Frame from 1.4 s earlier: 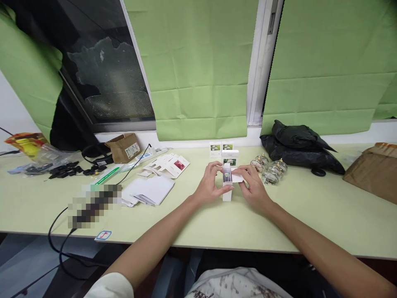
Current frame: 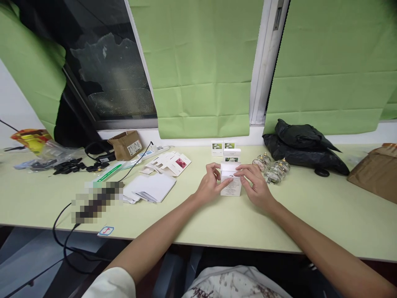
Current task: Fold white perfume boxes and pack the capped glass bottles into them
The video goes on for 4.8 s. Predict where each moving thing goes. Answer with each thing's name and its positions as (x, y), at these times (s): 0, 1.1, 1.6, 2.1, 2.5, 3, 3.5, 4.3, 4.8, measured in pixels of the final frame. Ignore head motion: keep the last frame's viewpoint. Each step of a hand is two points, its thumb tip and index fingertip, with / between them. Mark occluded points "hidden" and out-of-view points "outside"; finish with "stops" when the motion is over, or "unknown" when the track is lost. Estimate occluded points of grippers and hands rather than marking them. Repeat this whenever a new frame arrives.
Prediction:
left hand: (230, 181)/(218, 169) (228, 177)/(223, 176) (225, 175)/(228, 174) (225, 177)/(228, 174) (226, 175)/(229, 174) (227, 176)/(230, 173) (228, 177)/(231, 174) (237, 184)/(228, 169) (240, 191)/(233, 169)
right hand: (242, 177)/(235, 177) (243, 174)/(241, 165) (241, 175)/(235, 172) (242, 176)/(235, 175) (242, 176)/(235, 173) (242, 175)/(235, 174) (241, 177)/(236, 175) (240, 177)/(236, 171) (241, 178)/(234, 171)

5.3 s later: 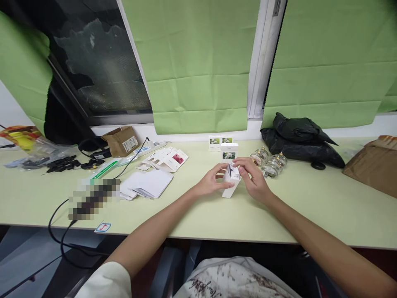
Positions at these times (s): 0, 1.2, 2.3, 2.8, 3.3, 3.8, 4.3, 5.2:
white perfume box: (231, 181) (231, 182) (231, 180) (231, 179) (232, 180) (228, 178) (226, 170) (215, 164)
left hand: (234, 185)/(234, 165) (234, 187)/(236, 165) (238, 187)/(238, 167) (238, 188)/(234, 167) (237, 190)/(235, 168) (232, 186)/(230, 166) (223, 171)/(228, 162) (213, 166)/(212, 156)
right hand: (241, 169)/(233, 167) (237, 171)/(232, 170) (239, 169)/(237, 165) (237, 172)/(236, 168) (236, 175)/(234, 171) (231, 171)/(232, 169) (235, 169)/(231, 163) (234, 172)/(234, 157)

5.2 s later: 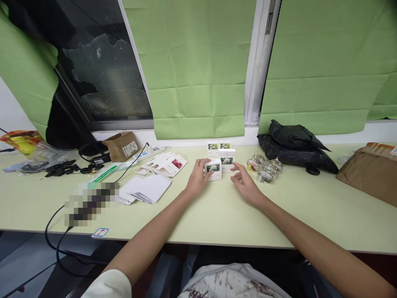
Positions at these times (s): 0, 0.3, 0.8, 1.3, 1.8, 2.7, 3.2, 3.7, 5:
white perfume box: (213, 170) (204, 163) stops
round glass perfume bottle: (265, 175) (265, 175) (266, 172) (266, 171) (235, 180) (221, 179) (221, 180) (221, 180) (225, 185)
left hand: (211, 171)/(211, 161) (200, 167)/(201, 155) (203, 166)/(200, 154) (206, 163)/(198, 152) (225, 183)/(223, 173) (225, 184)/(217, 184) (225, 184)/(217, 184) (225, 184)/(217, 184) (231, 190)/(223, 188)
right hand: (232, 177)/(232, 163) (236, 173)/(236, 165) (256, 164)/(254, 160) (264, 166)/(260, 164) (236, 173)/(232, 172) (253, 172)/(255, 171) (244, 171)/(245, 176) (258, 176)/(256, 170) (231, 180)/(226, 178)

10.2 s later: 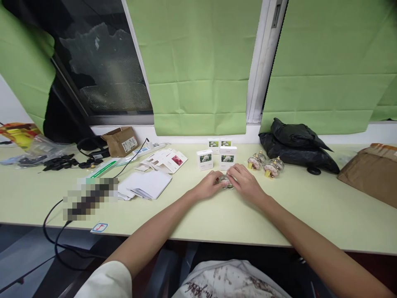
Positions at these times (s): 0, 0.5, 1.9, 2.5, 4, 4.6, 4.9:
right hand: (230, 176)/(227, 178) (230, 174)/(230, 178) (231, 174)/(233, 179) (232, 174)/(232, 179) (231, 175)/(233, 179) (237, 166)/(239, 168) (233, 172)/(236, 173)

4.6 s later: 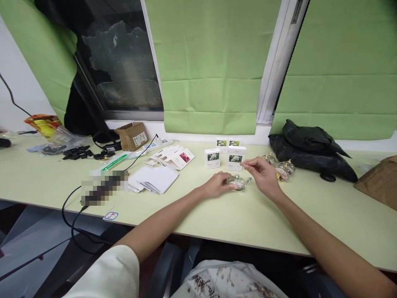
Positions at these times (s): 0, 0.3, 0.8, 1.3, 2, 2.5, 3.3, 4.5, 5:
left hand: (240, 188)/(230, 187) (239, 187)/(232, 187) (239, 183)/(228, 186) (239, 183)/(229, 186) (238, 184)/(228, 186) (238, 183)/(228, 185) (238, 183)/(228, 185) (237, 181)/(230, 183) (236, 180)/(230, 182)
right hand: (247, 167)/(248, 169) (242, 173)/(244, 174) (243, 171)/(243, 174) (242, 172)/(243, 173) (242, 173)/(243, 173) (242, 173)/(243, 174) (241, 175)/(242, 178) (247, 169)/(244, 170) (246, 171)/(247, 171)

